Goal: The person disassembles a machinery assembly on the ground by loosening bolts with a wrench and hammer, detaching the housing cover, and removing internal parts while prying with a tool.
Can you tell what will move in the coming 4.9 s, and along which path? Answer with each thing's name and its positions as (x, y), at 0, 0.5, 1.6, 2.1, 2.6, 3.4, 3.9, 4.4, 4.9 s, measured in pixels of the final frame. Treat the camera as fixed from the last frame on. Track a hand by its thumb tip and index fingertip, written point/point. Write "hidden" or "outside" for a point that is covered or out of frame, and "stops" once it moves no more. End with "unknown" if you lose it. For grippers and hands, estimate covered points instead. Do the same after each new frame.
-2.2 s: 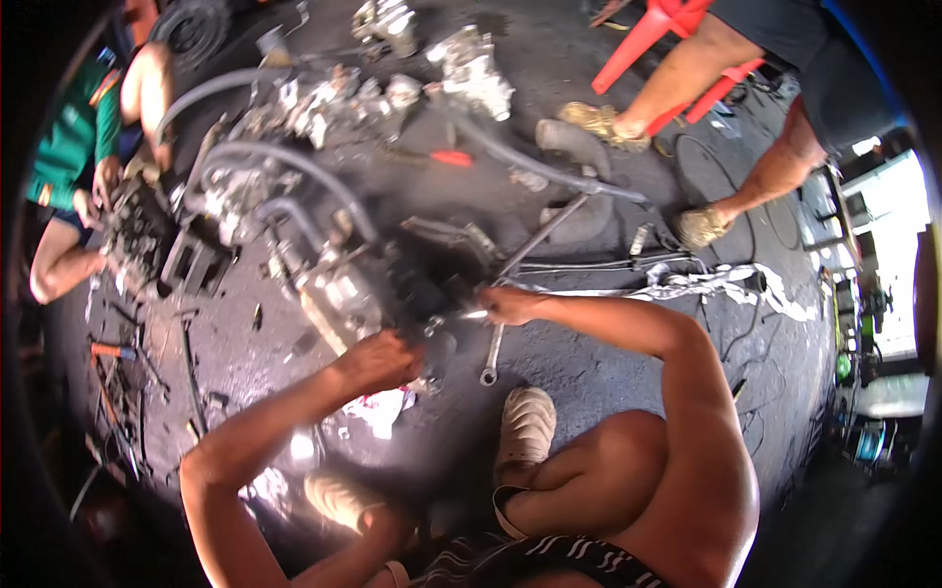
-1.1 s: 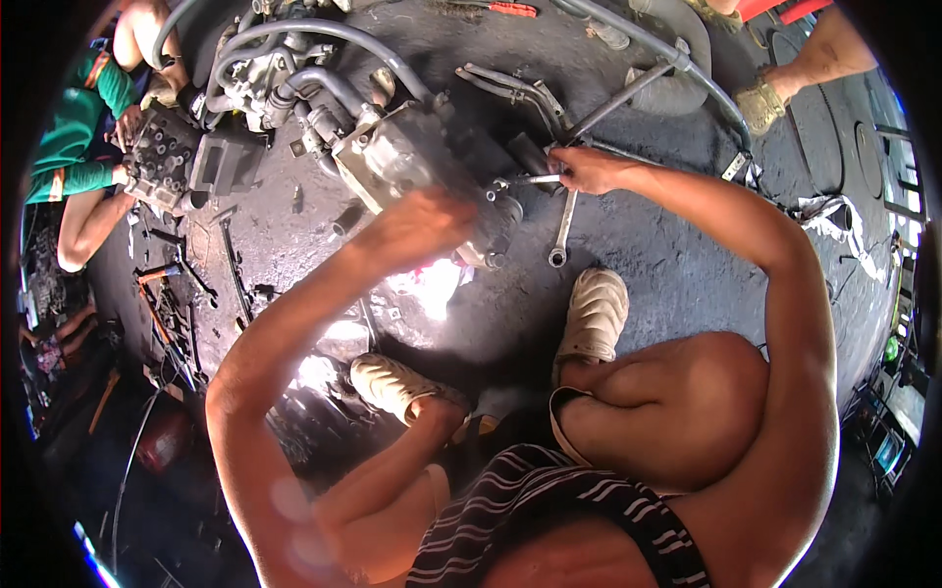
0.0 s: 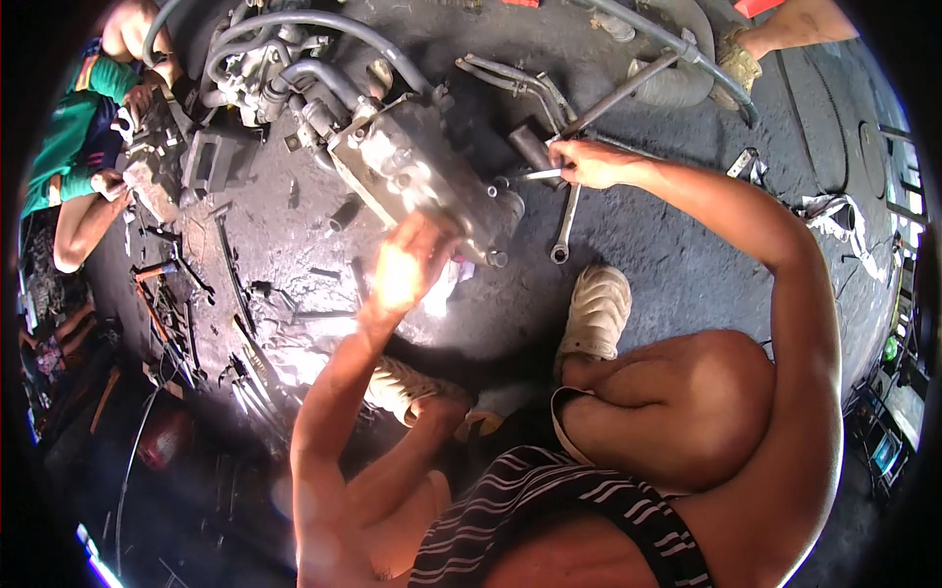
silver combination wrench: (536, 175) (539, 175) (563, 175) (395, 35) (329, 108) (314, 133) (363, 194) (419, 236) (478, 281)
left hand: (455, 240)/(456, 221) (452, 241)/(453, 227) (463, 239)/(460, 222) (463, 234)/(446, 225) (360, 143)/(351, 136) (366, 135)/(353, 134) (371, 127)/(359, 122) (346, 164)/(330, 132) (355, 139)/(362, 115)
right hand: (558, 173)/(553, 162) (559, 175)/(552, 161) (573, 146)/(575, 152) (397, 72)/(390, 73) (352, 129)/(353, 126) (263, 95)/(280, 95) (366, 322)/(349, 304) (389, 220)/(379, 212) (500, 338)/(487, 328)

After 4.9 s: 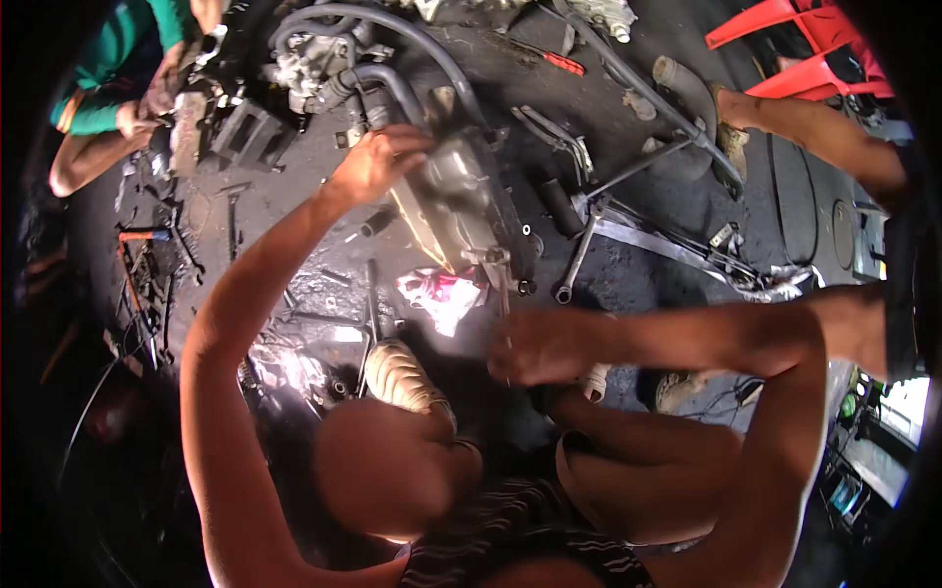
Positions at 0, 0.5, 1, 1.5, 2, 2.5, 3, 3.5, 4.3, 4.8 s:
silver combination wrench: (505, 306) (456, 361) (456, 361) (456, 361) hidden hidden hidden hidden hidden hidden
left hand: (422, 153)/(432, 133) (445, 149)/(445, 133) (441, 149)/(440, 137) (447, 144)/(442, 129) (437, 150)/(437, 140) (440, 145)/(442, 142) (448, 138)/(449, 126) stops
right hand: (519, 359)/(508, 349) (507, 274)/(510, 253) (512, 266)/(514, 253) (507, 264)/(508, 252) (501, 269)/(505, 256) (505, 273)/(500, 259) (518, 267)/(515, 251) (508, 266)/(508, 253) (503, 272)/(504, 258) (515, 270)/(517, 258)

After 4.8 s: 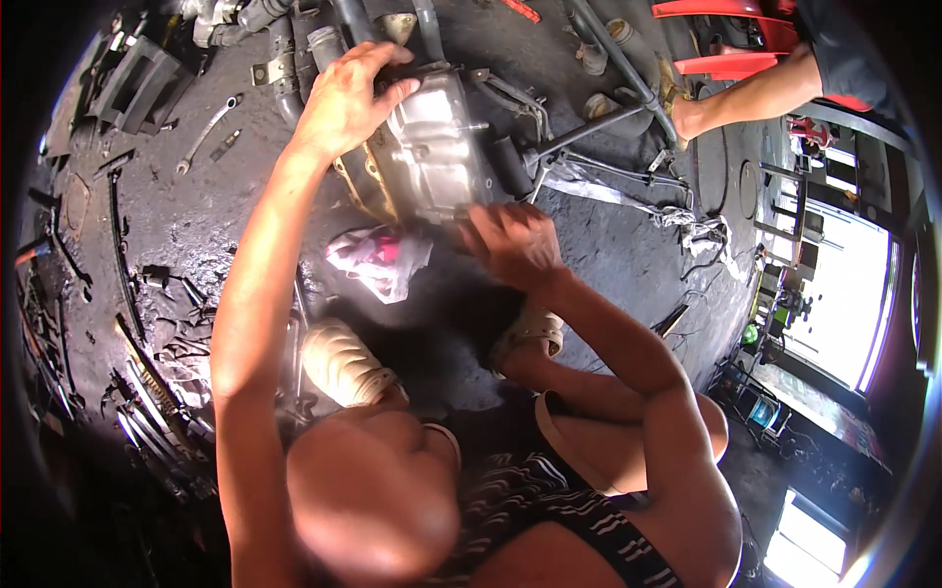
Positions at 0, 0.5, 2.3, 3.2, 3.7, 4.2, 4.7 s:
metal engine housing with hoses: (418, 147) (412, 148) (411, 152) (398, 153) (408, 156) stops
left hand: (403, 73)/(395, 66) (402, 79)/(398, 62) (401, 84)/(397, 60) (399, 85)/(400, 47) (407, 88)/(403, 52) (411, 86)/(399, 55) (409, 84)/(406, 59)
right hand: (471, 227)/(475, 214) (460, 239)/(458, 222) (466, 225)/(476, 208) (461, 231)/(466, 209) (465, 233)/(476, 214) (467, 231)/(479, 210) (467, 231)/(467, 216)

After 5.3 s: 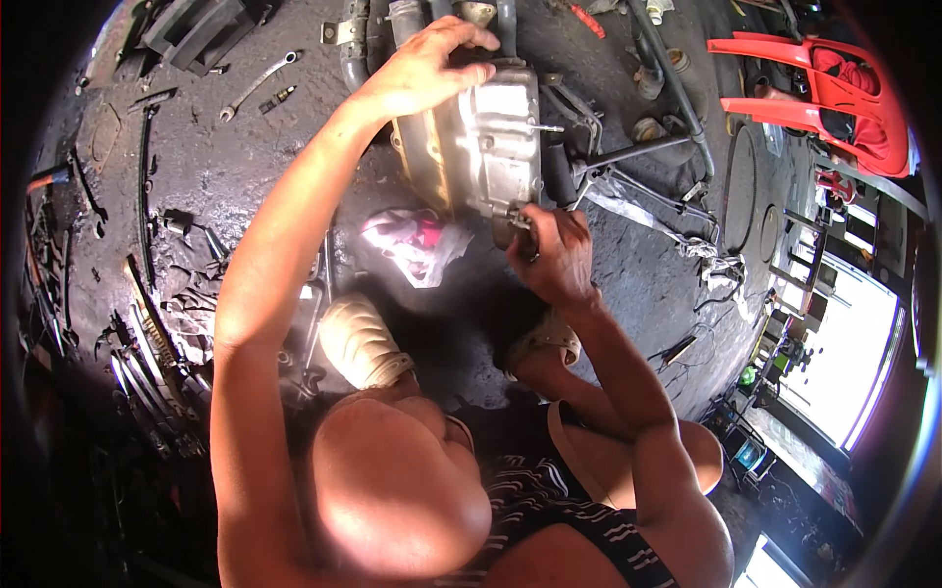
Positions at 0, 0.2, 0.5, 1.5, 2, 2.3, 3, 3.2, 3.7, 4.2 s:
slim combination wrench: (258, 84) (258, 84) (258, 84) (258, 84) (245, 82) (265, 69) (236, 90) (326, 44) (722, 274) (648, 284)
metal-handled sledgehammer: (608, 156) (608, 156) (608, 156) (608, 156) (608, 156) (608, 156) (608, 156) (608, 156) (570, 168) (662, 241)
long white cloth strap: (701, 247) (701, 247) (701, 247) (701, 247) (701, 247) (701, 247) (701, 247) (701, 247) (701, 247) (785, 302)
steel housing bolt: (518, 220) (518, 220) (523, 220) (580, 226) (668, 229) (647, 290) hidden hidden hidden hidden
left hand: (489, 73)/(491, 43) (491, 73)/(490, 42) (491, 73)/(486, 43) (307, 110)/(297, 94) (275, 103)/(266, 81) (259, 81)/(246, 76) (209, 101)/(204, 109) (237, 66)/(234, 80) (605, 245)/(576, 237) (592, 269)/(585, 265)
right hand: (517, 231)/(525, 210) (514, 227)/(524, 208) (512, 229)/(528, 208) (581, 225)/(592, 213) (654, 224)/(657, 203) (642, 292)/(643, 279) (608, 309)/(609, 298) (609, 262)/(611, 249) (584, 167)/(585, 161) (666, 257)/(655, 266)

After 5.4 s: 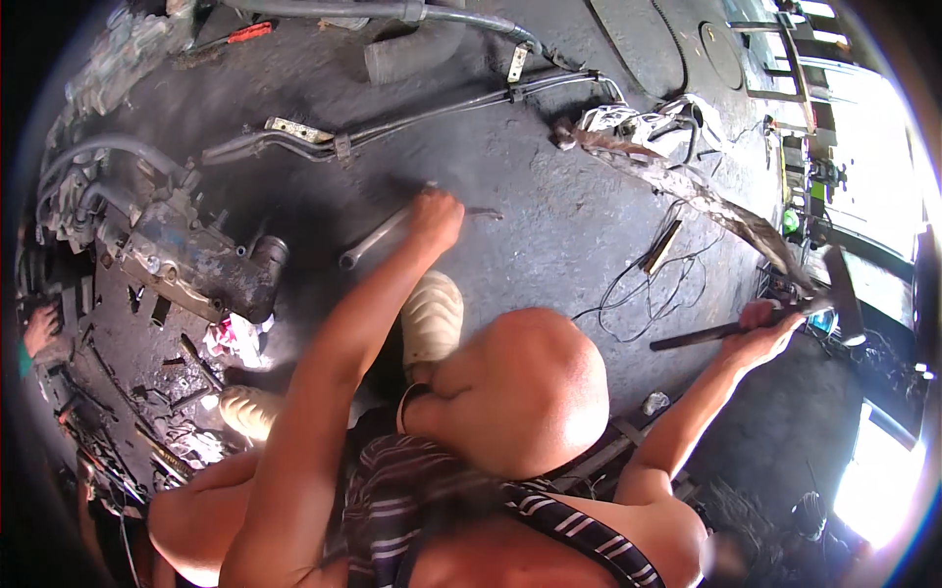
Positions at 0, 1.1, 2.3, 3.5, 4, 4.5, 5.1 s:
slim combination wrench: (471, 212) (484, 206) (483, 208) (462, 215) (480, 201) stops
metal-handled sledgehammer: (787, 313) (579, 251) (604, 238) (548, 253) (539, 223) (504, 216) (543, 216)
long white cloth strap: (670, 169) (601, 115) (595, 113) (575, 124) (569, 120) (568, 114) (574, 114)
left hand: (455, 209)/(450, 205) (477, 205)/(469, 152) (476, 206)/(465, 156) (444, 218)/(441, 208) (464, 206)/(464, 200) stops
right hand: (799, 312)/(780, 292) (454, 376)/(471, 383) (438, 390)/(459, 379) (435, 404)/(453, 386) (435, 393)/(454, 377) (430, 381)/(451, 367) (425, 386)/(446, 372)

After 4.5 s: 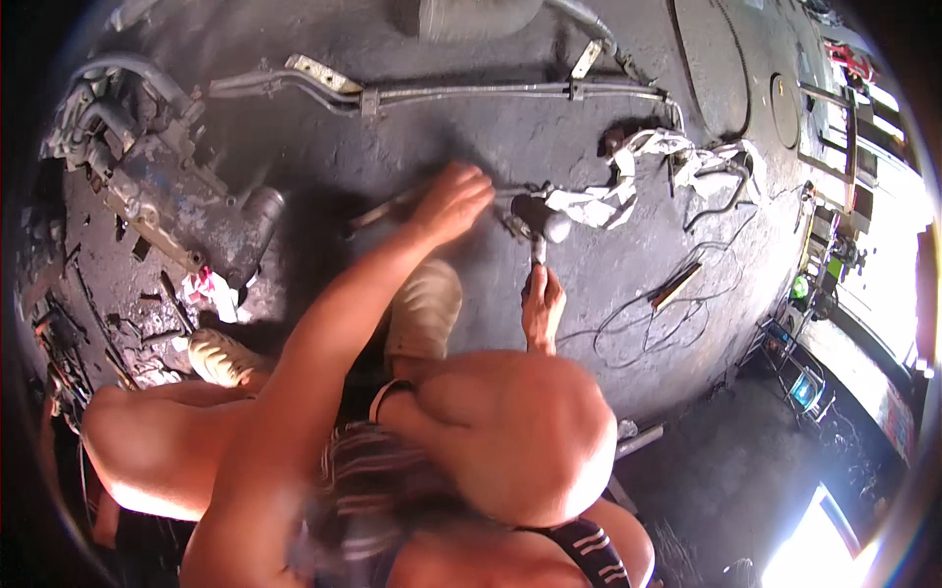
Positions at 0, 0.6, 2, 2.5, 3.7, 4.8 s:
slim combination wrench: (508, 191) (502, 194) hidden hidden (424, 123) (476, 137)
metal-handled sledgehammer: (539, 247) (585, 264) (559, 271) (548, 249) (532, 268) (528, 269)
long white cloth strap: (645, 147) (654, 154) (669, 174) (684, 173) (725, 176) (725, 176)
left hand: (488, 197)/(487, 192) (490, 195)/(487, 191) (489, 201)/(489, 196) (473, 190)/(472, 187) (419, 117)/(417, 110) (469, 153)/(474, 132)
right hand: (412, 421)/(437, 402) (404, 427)/(431, 408) (418, 431)/(440, 417) (430, 416)/(460, 411) (491, 315)/(491, 340) (522, 274)/(506, 296)

